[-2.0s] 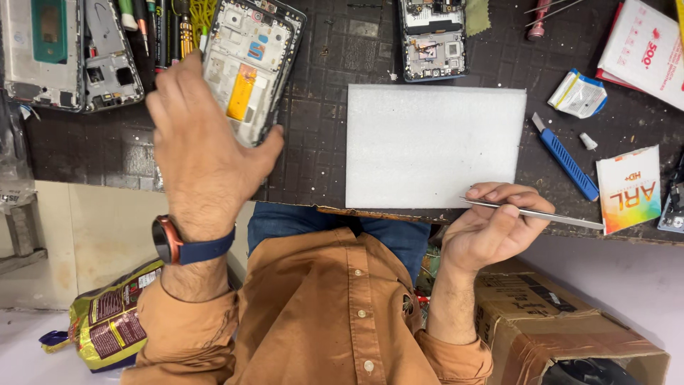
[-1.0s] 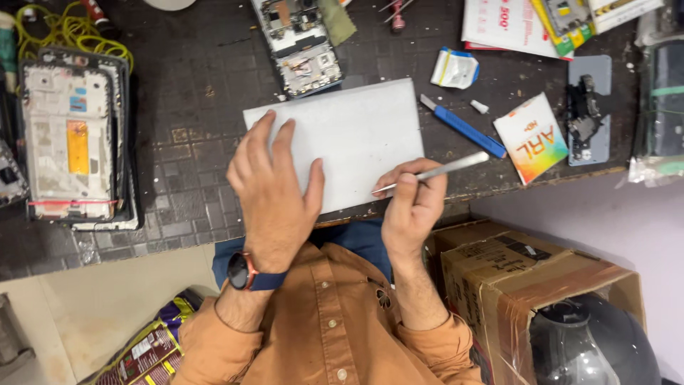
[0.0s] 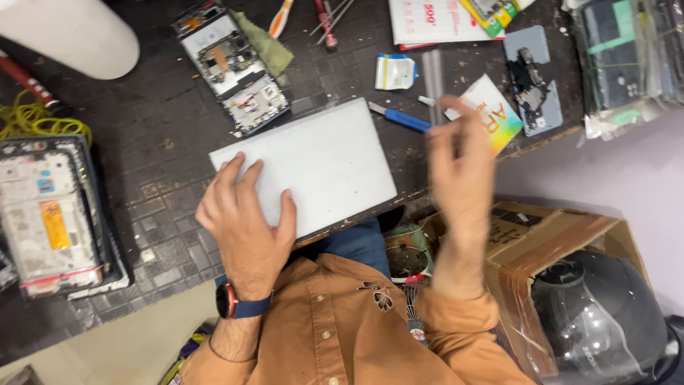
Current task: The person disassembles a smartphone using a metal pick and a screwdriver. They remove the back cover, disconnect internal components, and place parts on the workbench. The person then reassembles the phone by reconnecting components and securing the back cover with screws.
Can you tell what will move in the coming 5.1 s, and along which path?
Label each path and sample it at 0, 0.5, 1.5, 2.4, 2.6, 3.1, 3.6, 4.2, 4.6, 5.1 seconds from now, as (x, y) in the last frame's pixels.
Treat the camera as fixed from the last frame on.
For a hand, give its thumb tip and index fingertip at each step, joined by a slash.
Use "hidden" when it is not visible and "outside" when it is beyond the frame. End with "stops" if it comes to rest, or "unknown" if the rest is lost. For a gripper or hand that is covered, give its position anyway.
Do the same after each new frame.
metal tweezers: (434, 88) (479, 77) (463, 79) stops
blue utility knife: (404, 119) (404, 119) (404, 119) (404, 119) (404, 119) (404, 119) (404, 119) (404, 119) (418, 135) (423, 136)
left hand: (286, 196)/(256, 165) (290, 194)/(260, 164) (289, 194)/(261, 163) (289, 197)/(262, 167) stops
right hand: (438, 130)/(445, 102) (484, 102)/(499, 81) (537, 75)/(545, 62) (534, 88)/(540, 78) (547, 85)/(555, 75) (564, 103)/(571, 92) (557, 144)/(565, 132) (445, 158)/(460, 132) (432, 152)/(436, 140) (435, 148)/(438, 138)

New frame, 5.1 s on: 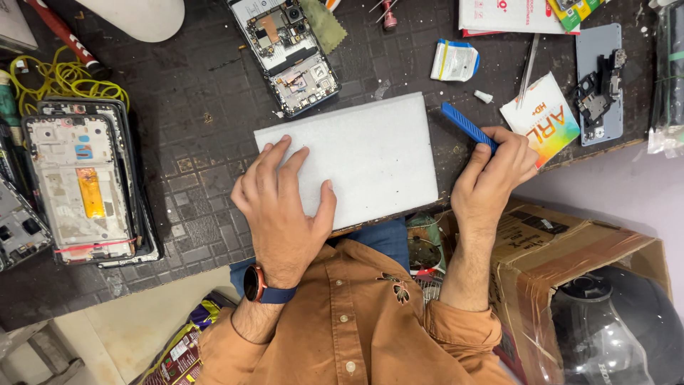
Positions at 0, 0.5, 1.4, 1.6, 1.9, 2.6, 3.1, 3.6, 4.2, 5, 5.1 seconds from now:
open smartphone with white battery: (283, 47) (283, 47) (283, 47) (283, 47) (283, 47) (291, 50) (276, 102) (281, 130) (267, 127) (262, 150) (257, 166)
phone motherboard with cameras: (279, 30) (279, 30) (279, 30) (279, 30) (279, 30) (279, 30) (279, 30) (279, 30) (281, 130) (336, 77) (341, 52)
left hand: (325, 184)/(301, 151) (326, 186)/(303, 152) (324, 187)/(302, 153) (303, 196)/(298, 155) (297, 201)/(281, 155) (297, 198)/(281, 153) (231, 151)/(246, 110) (219, 125)/(275, 93) (221, 128)/(259, 98) (209, 139)/(262, 109) (217, 150)/(267, 127)
right hand: (482, 142)/(486, 132) (483, 145)/(487, 134) (342, 230)/(344, 216) (342, 203)/(348, 182) (267, 120)/(322, 47) (292, 93)/(331, 25) (297, 158)/(335, 76) (291, 181)/(346, 99) (281, 145)/(275, 104) (333, 45)/(332, 46) (353, 16)/(351, 26)

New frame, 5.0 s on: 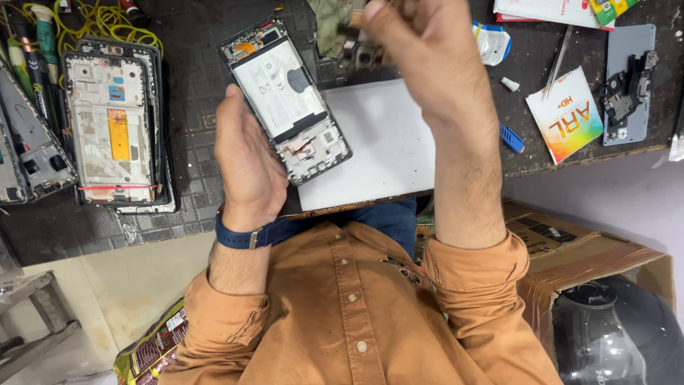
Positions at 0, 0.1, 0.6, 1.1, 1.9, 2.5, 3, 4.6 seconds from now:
open smartphone with white battery: (285, 102) (279, 117) (336, 160) (327, 145) (370, 139) stops
phone motherboard with cameras: (366, 41) (372, 17) (332, 12) (319, 20) stops
black motherboard cover plate: (618, 101) (618, 101) (618, 101) (618, 101) (618, 101) (618, 101) (618, 101) (644, 49)
left hand: (230, 88)/(286, 68) (236, 101)/(288, 87) (314, 130)/(342, 138) (300, 124)/(334, 126) (383, 166)/(374, 111) (370, 180)/(376, 96) (370, 179)/(375, 100) (366, 190)/(364, 122)
right hand: (368, 4)/(366, 6) outside outside outside/(390, 0) (490, 152)/(492, 145) (402, 150)/(401, 118) (406, 144)/(404, 113) (666, 60)/(649, 57)

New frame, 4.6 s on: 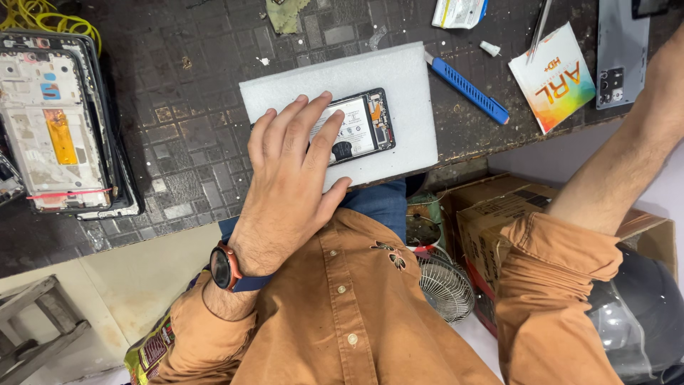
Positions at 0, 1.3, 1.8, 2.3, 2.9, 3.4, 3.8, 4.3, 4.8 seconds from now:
open smartphone with white battery: (337, 130) (319, 156) stops
black speaker module with film flap: hidden hidden (390, 87) (377, 112) (372, 113) (407, 106) (411, 106) (396, 114) (394, 114)
black motherboard cover plate: (650, 6) (624, 27) (612, 37) stops
left hand: (347, 185)/(337, 114) (366, 163)/(345, 112) (375, 113)/(341, 42) (366, 91)/(357, 73) (349, 89)/(349, 84) (339, 84)/(335, 74) (344, 90)/(346, 80) (372, 105)/(371, 94) (371, 107)/(365, 103)
right hand: (674, 17)/(655, 15) (664, 11)/outside (404, 75)/(408, 53) (383, 91)/(391, 62) (382, 97)/(389, 75) (422, 94)/(431, 70) (422, 92)/(432, 73) (410, 96)/(419, 82) (410, 105)/(417, 90)

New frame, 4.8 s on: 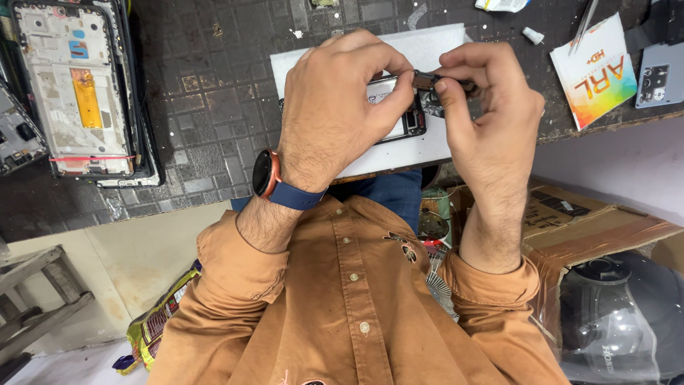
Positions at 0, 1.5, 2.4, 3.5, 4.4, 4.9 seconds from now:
black speaker module with film flap: (432, 88) (401, 71) (392, 63) (448, 79) (434, 144) (398, 145)
left hand: (407, 80)/(400, 76) (373, 85)/(373, 65) (374, 64)/(366, 54) (347, 69)/(344, 64) (394, 149)/(413, 124) (393, 156)/(393, 143)
right hand: (446, 81)/(456, 65) (422, 60)/(415, 58) (407, 69)/(411, 69) (477, 76)/(478, 72) (426, 152)/(428, 161) (426, 148)/(426, 148)

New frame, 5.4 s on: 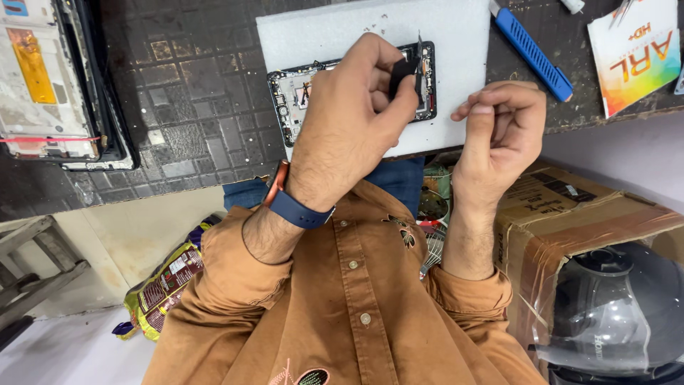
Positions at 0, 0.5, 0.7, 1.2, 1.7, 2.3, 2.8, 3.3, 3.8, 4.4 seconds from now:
black speaker module with film flap: (409, 71) (421, 72) (417, 74) (414, 84) (422, 107) (411, 95) (414, 84) (417, 81) (419, 76) (423, 74)
left hand: (412, 81)/(397, 72) (414, 89)/(397, 74) (409, 95)/(391, 85) (407, 108)/(389, 98) (413, 121)/(412, 78) (420, 85)/(406, 67) (426, 83)/(406, 67) (430, 85)/(408, 55) (430, 82)/(409, 53) (433, 82)/(416, 56)
right hand: (483, 100)/(487, 106) (474, 97)/(476, 101) (427, 116)/(445, 95) (428, 116)/(450, 101) (429, 124)/(447, 132) (414, 129)/(440, 110) (420, 124)/(432, 122) (423, 123)/(435, 123) stops

